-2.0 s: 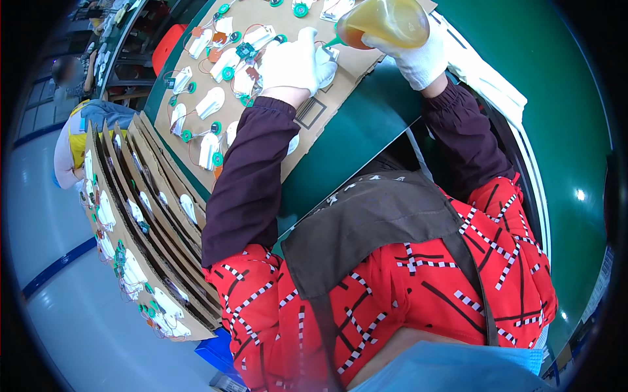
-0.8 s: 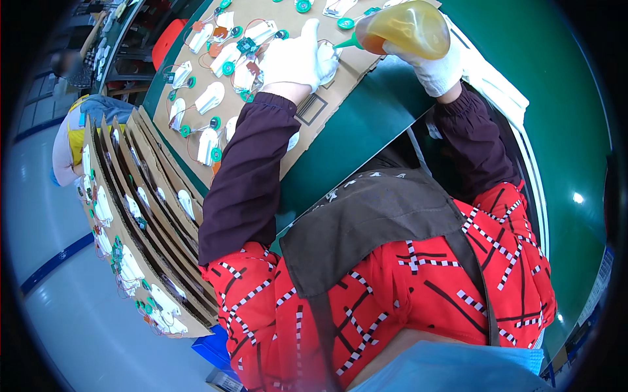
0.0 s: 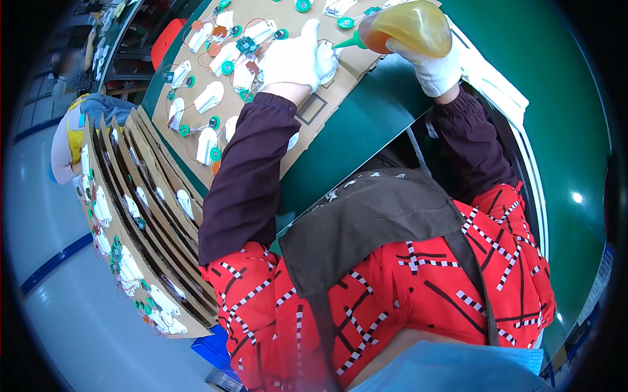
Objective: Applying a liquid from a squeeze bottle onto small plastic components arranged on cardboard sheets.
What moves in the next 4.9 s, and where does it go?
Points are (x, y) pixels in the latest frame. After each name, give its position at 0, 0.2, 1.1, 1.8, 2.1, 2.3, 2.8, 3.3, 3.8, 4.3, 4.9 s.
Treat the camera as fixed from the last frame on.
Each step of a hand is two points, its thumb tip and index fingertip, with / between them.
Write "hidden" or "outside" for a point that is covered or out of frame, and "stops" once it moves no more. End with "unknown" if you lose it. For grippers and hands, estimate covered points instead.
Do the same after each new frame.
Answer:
squeeze bottle of amber liquid with green nozzle: (404, 29) (406, 28) (516, 54) (469, 40) (452, 30) (451, 31) (455, 31) (451, 35) (463, 44) (465, 42) (524, 59)
white plastic component with wires: (327, 63) (327, 62) hidden (304, 89) stops
white plastic component with wires: (339, 5) (339, 5) (395, 11) (372, 40) (374, 41) (377, 41) (379, 42) (378, 42) (379, 41) (379, 39) (369, 45)
white plastic component with wires: hidden hidden outside outside outside outside outside outside outside outside (315, 3)
left hand: (334, 56)/(311, 22) (331, 57)/(309, 24) (391, 17)/(375, 3) (365, 18)/(362, 17) (371, 11)/(365, 8) (386, 19)/(372, 8) (388, 29)/(371, 4) (388, 29)/(372, 6) (389, 29)/(371, 6) (388, 30)/(369, 8) outside
right hand: (390, 44)/(398, 21) (394, 44)/(401, 25) (524, 59)/(519, 43) (454, 45)/(466, 33) (438, 38)/(455, 24) (436, 39)/(456, 26) (436, 38)/(461, 21) (437, 45)/(461, 28) (448, 53)/(468, 37) (454, 48)/(473, 37) (528, 62)/(534, 51)

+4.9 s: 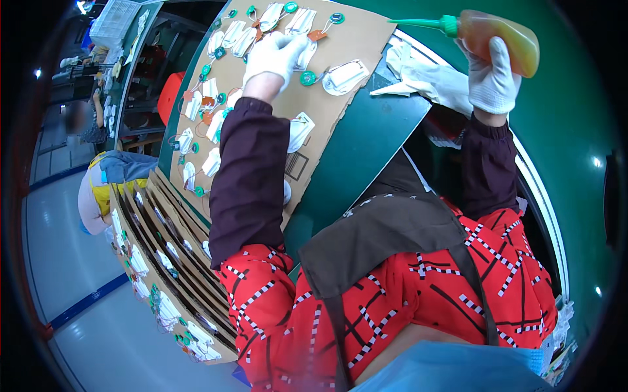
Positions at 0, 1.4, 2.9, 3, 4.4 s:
squeeze bottle of amber liquid with green nozzle: (494, 41) (315, 37) (332, 41) (329, 39) (340, 43)
white plastic component with wires: (285, 47) (276, 76) (277, 79) stops
left hand: (304, 40)/(296, 42) (274, 66)/(273, 69) (271, 66)/(269, 67) (273, 65)/(270, 68) (273, 70)/(271, 72)
right hand: (497, 43)/(501, 27) (301, 49)/(311, 8) (319, 60)/(323, 19) (315, 54)/(321, 15) (328, 57)/(332, 23)

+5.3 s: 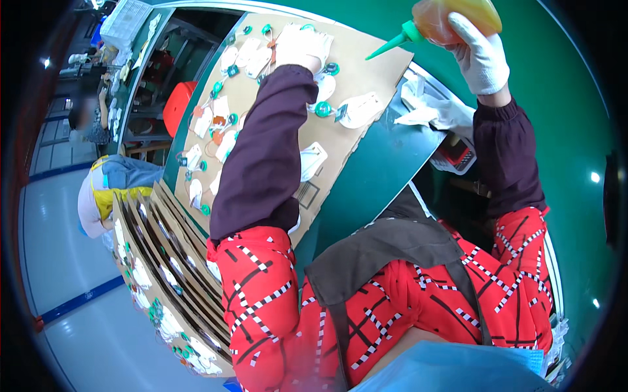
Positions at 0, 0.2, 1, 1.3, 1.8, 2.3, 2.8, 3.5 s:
squeeze bottle of amber liquid with green nozzle: (453, 20) (439, 4) outside outside outside outside (379, 1) outside
white plastic component with wires: (291, 34) (290, 36) (317, 48) stops
left hand: (327, 43)/(317, 41) (320, 43)/(316, 42) (300, 23)/(290, 24) stops
right hand: (451, 17)/outside outside (323, 8)/outside unknown

